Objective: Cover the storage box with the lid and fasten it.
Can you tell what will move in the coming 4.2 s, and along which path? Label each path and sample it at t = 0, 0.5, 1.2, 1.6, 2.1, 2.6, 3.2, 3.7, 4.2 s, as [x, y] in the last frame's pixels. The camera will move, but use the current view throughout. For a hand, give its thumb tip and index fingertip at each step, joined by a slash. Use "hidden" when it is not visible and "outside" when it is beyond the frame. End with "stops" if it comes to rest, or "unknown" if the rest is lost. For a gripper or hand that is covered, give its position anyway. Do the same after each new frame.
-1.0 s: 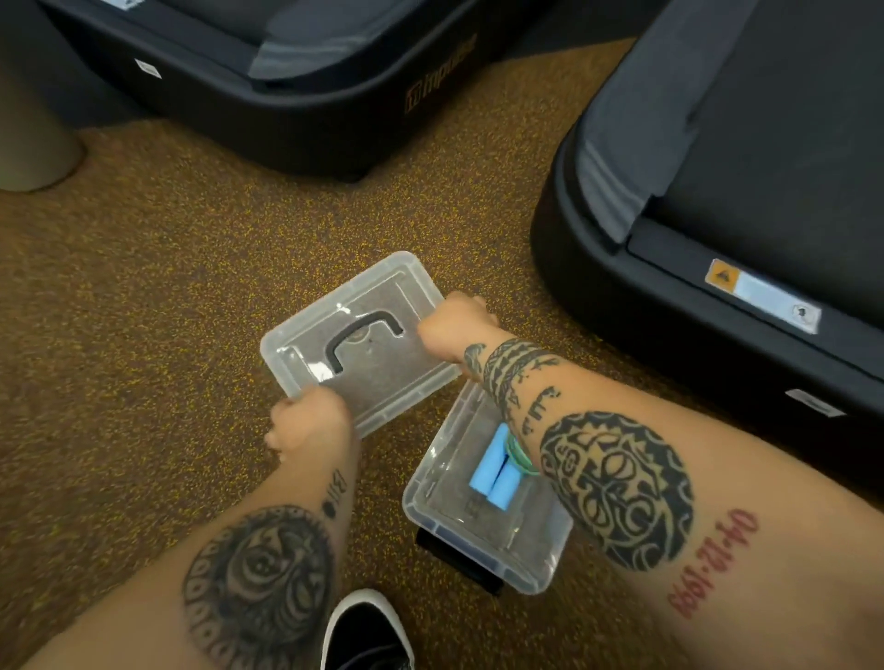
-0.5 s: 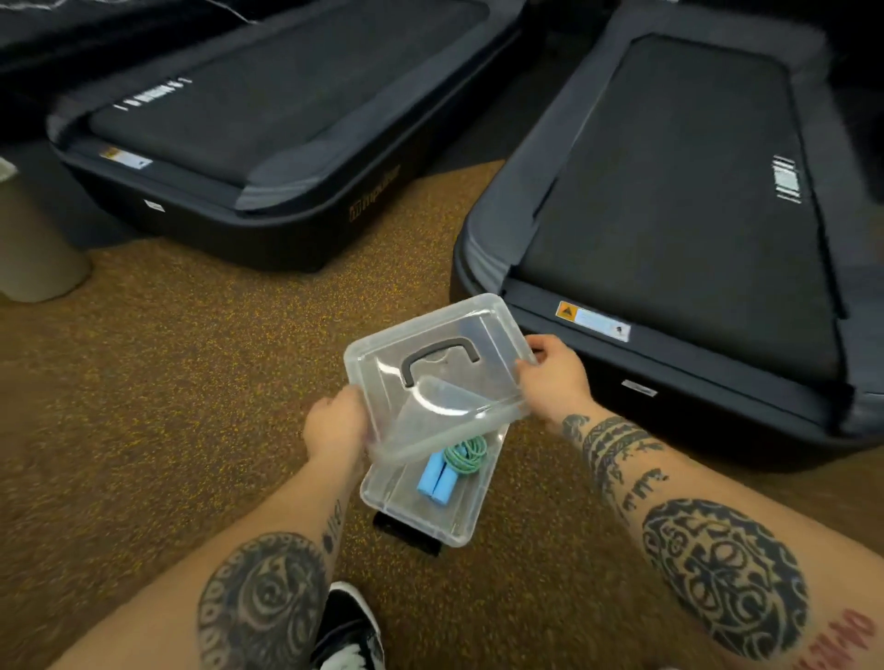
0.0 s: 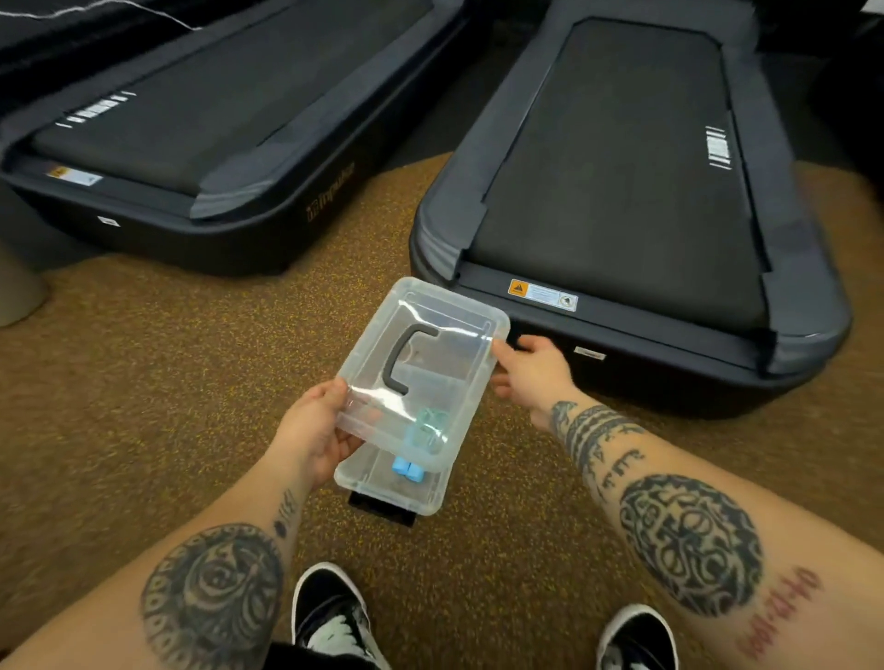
clear plastic lid with dark handle: [421, 372] [414, 423] [407, 434] [404, 436] [406, 437] [408, 435] [407, 436] [412, 435] [404, 435]
left hand: [345, 385]/[355, 388] [351, 423]/[351, 427] [347, 456]/[347, 438] [361, 459]/[357, 488] [356, 461]/[327, 441] [383, 434]/[376, 382] [382, 433]/[375, 376] [378, 436]/[334, 428] [373, 466]/[356, 490]
right hand: [494, 344]/[517, 338] [458, 421]/[465, 412] [450, 433]/[450, 428] [449, 426]/[468, 392] [433, 376]/[448, 367] [437, 377]/[442, 369] [438, 378]/[443, 371] [412, 446]/[434, 392] [403, 484]/[436, 417]

